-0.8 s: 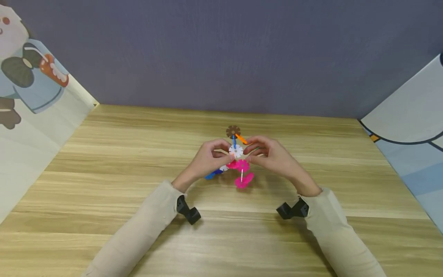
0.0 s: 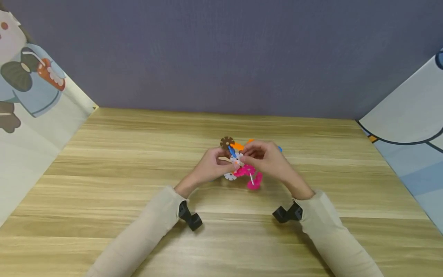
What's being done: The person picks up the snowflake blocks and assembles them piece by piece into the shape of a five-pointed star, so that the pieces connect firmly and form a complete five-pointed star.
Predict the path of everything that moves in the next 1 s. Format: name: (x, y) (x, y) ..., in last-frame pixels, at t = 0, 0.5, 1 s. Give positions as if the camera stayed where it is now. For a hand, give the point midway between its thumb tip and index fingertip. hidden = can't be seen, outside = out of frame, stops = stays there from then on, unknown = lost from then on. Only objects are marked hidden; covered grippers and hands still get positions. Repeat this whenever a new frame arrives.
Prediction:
multicolored snowflake block chain: (238, 165) (238, 169) (231, 172)
left hand: (239, 163) (237, 155) (233, 155)
right hand: (244, 158) (241, 164) (251, 153)

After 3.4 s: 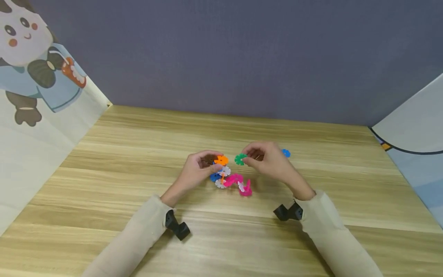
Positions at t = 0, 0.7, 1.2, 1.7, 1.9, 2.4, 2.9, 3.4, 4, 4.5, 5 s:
multicolored snowflake block chain: (227, 177) (229, 178) (229, 177) (226, 179) (225, 180) (220, 185) (218, 184) (219, 183) (219, 184) (218, 192) (221, 192)
green snowflake block: (241, 159) (234, 163) (231, 164) (228, 163) (225, 165) (222, 171) (219, 169) (220, 166) (222, 166) (221, 173) (222, 173)
blue, navy and white snowflake cluster: (215, 177) (215, 177) (215, 177) hidden hidden hidden (224, 176) (227, 164) (233, 151) (232, 160) (234, 162)
left hand: (225, 161) (227, 164) (225, 168) (228, 164) (227, 168) (221, 171) (218, 170) (218, 168) (221, 169) (222, 176) (225, 178)
right hand: (245, 160) (236, 164) (233, 166) (230, 166) (227, 169) (224, 158) (222, 169) (236, 165) (243, 159) (242, 170) (242, 173)

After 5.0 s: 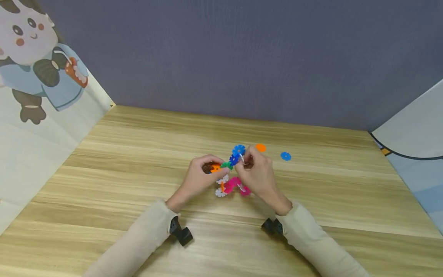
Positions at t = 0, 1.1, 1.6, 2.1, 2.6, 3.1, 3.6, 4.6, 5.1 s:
multicolored snowflake block chain: (226, 183) (224, 179) (223, 179) (223, 176) (228, 175) (233, 177) stops
blue, navy and white snowflake cluster: (237, 155) (234, 158) (232, 160) (230, 150) (229, 153) (230, 158) (224, 164) (220, 159) (221, 160)
light blue snowflake block: (286, 156) (286, 156) (286, 156) (286, 156) (286, 156) (286, 156) (286, 156) (281, 154) (275, 156)
left hand: (229, 169) (226, 167) (223, 166) (221, 159) (224, 161) (230, 160) (232, 167) (226, 161) (227, 162)
right hand: (245, 164) (232, 162) (230, 163) (229, 165) (232, 166) (235, 170) (241, 169) (283, 157) (277, 155)

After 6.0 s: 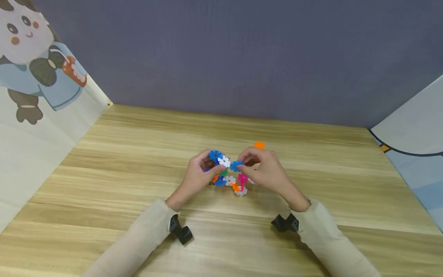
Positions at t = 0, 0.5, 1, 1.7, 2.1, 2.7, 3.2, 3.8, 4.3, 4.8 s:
multicolored snowflake block chain: (230, 181) (231, 179) (233, 183) (229, 189) (228, 189) (231, 194) (226, 197) (221, 196) (223, 197) (225, 191)
green snowflake block: (224, 173) (226, 172) (227, 175) (222, 183) (221, 184) (223, 188) (218, 192) (213, 192) (214, 191) (217, 185)
blue, navy and white snowflake cluster: (219, 159) (220, 157) (220, 161) (215, 167) (214, 167) (216, 170) (211, 175) (206, 175) (207, 174) (209, 169)
light blue snowflake block: (236, 165) (235, 164) (234, 166) (229, 170) (229, 171) (231, 176) (227, 181) (221, 181) (222, 180) (225, 172)
navy, red and white snowflake cluster: (213, 168) (213, 168) (213, 168) (213, 168) (213, 168) (213, 168) (213, 168) (210, 163) (228, 163) (230, 155)
left hand: (228, 162) (229, 161) (230, 165) (228, 169) (226, 170) (227, 174) (223, 178) (217, 178) (219, 179) (220, 173)
right hand: (240, 167) (238, 165) (237, 168) (232, 172) (241, 161) (262, 143) (245, 145) (213, 164) (231, 166) (233, 166)

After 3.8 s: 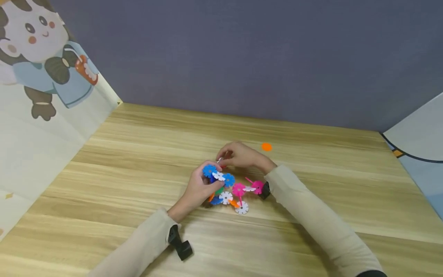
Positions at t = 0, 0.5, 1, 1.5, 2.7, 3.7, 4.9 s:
blue, navy and white snowflake cluster: (213, 174) (214, 173) (216, 168) (218, 169) (222, 171) (219, 168) (218, 168)
light blue snowflake block: (228, 180) (230, 179) (232, 173) (234, 173) (238, 177) (234, 173) (233, 171)
navy, red and white snowflake cluster: (221, 162) (238, 163) (240, 159) (245, 160) (248, 163) stops
left hand: (224, 178) (226, 179) (227, 173) (230, 174) (234, 176) (231, 173) (230, 173)
right hand: (220, 164) (237, 166) (240, 166) (245, 165) (249, 169) (249, 167) (245, 170)

